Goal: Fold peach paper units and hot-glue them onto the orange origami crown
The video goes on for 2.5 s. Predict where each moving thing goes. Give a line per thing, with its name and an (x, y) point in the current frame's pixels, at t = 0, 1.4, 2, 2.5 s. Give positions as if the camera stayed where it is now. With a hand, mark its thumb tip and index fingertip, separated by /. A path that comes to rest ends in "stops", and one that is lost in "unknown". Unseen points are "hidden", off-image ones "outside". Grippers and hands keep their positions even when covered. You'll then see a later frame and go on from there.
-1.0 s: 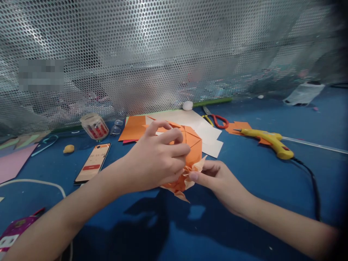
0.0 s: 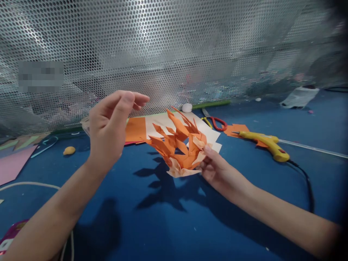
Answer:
orange origami crown: (179, 147) (175, 144) (177, 138) (162, 153)
left hand: (133, 93)/(150, 102) (156, 115)/(155, 114) (182, 174)/(170, 188) (146, 167)/(157, 162)
right hand: (203, 145)/(195, 150) (196, 152)/(192, 160) (194, 155)/(186, 158) (174, 197)/(168, 189)

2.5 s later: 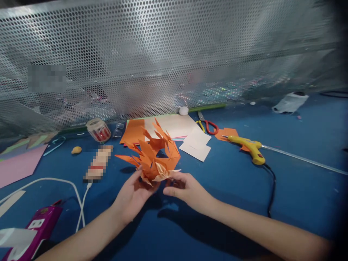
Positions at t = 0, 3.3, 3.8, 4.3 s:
orange origami crown: (155, 156) (137, 154) (138, 151) (139, 149)
large peach paper sheet: (171, 125) (199, 105) (222, 184) (190, 190)
left hand: (142, 167)/(151, 163) (120, 143)/(126, 144) unknown
right hand: (161, 191)/(158, 185) (206, 113)/(207, 109) (244, 157)/(226, 162) (225, 167)/(223, 165)

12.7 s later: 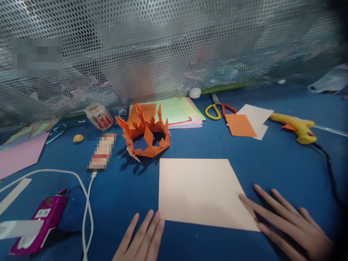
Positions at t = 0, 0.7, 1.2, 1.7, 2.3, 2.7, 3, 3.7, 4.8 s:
large peach paper sheet: (201, 192) (197, 183) (188, 180) (201, 165) (210, 151) (195, 166) (195, 162) (196, 200) (189, 208)
left hand: (163, 257)/(163, 222) (182, 208)/(177, 216) (176, 199)/(176, 202) (159, 172)/(162, 183) (131, 147)/(135, 145) (163, 177)/(168, 180) (133, 153)/(134, 166) (162, 169)/(163, 176) (164, 173)/(172, 159)
right hand: (259, 225)/(243, 200) (200, 210)/(192, 215) (210, 198)/(202, 205) (225, 174)/(222, 158) (251, 134)/(250, 141) (237, 161)/(231, 171) (253, 149)/(249, 159) (297, 170)/(202, 194) (206, 160)/(201, 159)

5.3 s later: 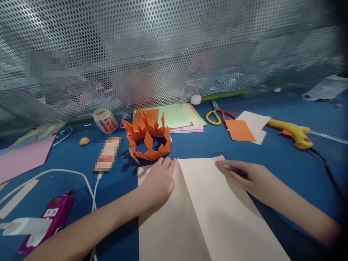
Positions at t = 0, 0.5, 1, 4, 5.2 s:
large peach paper sheet: (193, 207) (194, 209) (194, 209) (175, 200) (197, 198)
peach paper half sheet: hidden hidden hidden (281, 81) (171, 117)
left hand: (171, 176)/(176, 161) (171, 178)/(179, 162) (170, 180)/(180, 165) outside (190, 221)/(200, 214)
right hand: (222, 168)/(215, 167) (224, 172)/(217, 170) (230, 178)/(222, 173) (287, 110)/(273, 90) (214, 217)/(233, 227)

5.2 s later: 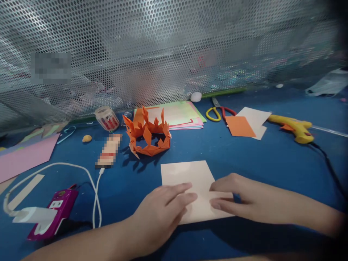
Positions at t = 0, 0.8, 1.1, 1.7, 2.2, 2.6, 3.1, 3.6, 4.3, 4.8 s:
large peach paper sheet: (193, 188) (190, 181) (190, 180) (191, 180) (191, 180) (191, 179) (191, 180) (191, 181) (189, 180) (188, 181)
left hand: (185, 208)/(196, 203) (187, 214)/(190, 193) (179, 197)/(191, 189) (179, 197)/(191, 191) (178, 197)/(191, 189) (178, 198)/(190, 189) (182, 201)/(194, 192) (181, 201)/(194, 192) (174, 199)/(176, 199) (177, 201)/(180, 203)
right hand: (209, 205)/(227, 215) (201, 166)/(190, 168) (200, 166)/(190, 166) (202, 163)/(195, 166) (204, 163)/(196, 164) (202, 162)/(197, 166) (202, 164)/(197, 167) (204, 165)/(198, 168) (201, 166)/(190, 172) (199, 177)/(190, 181)

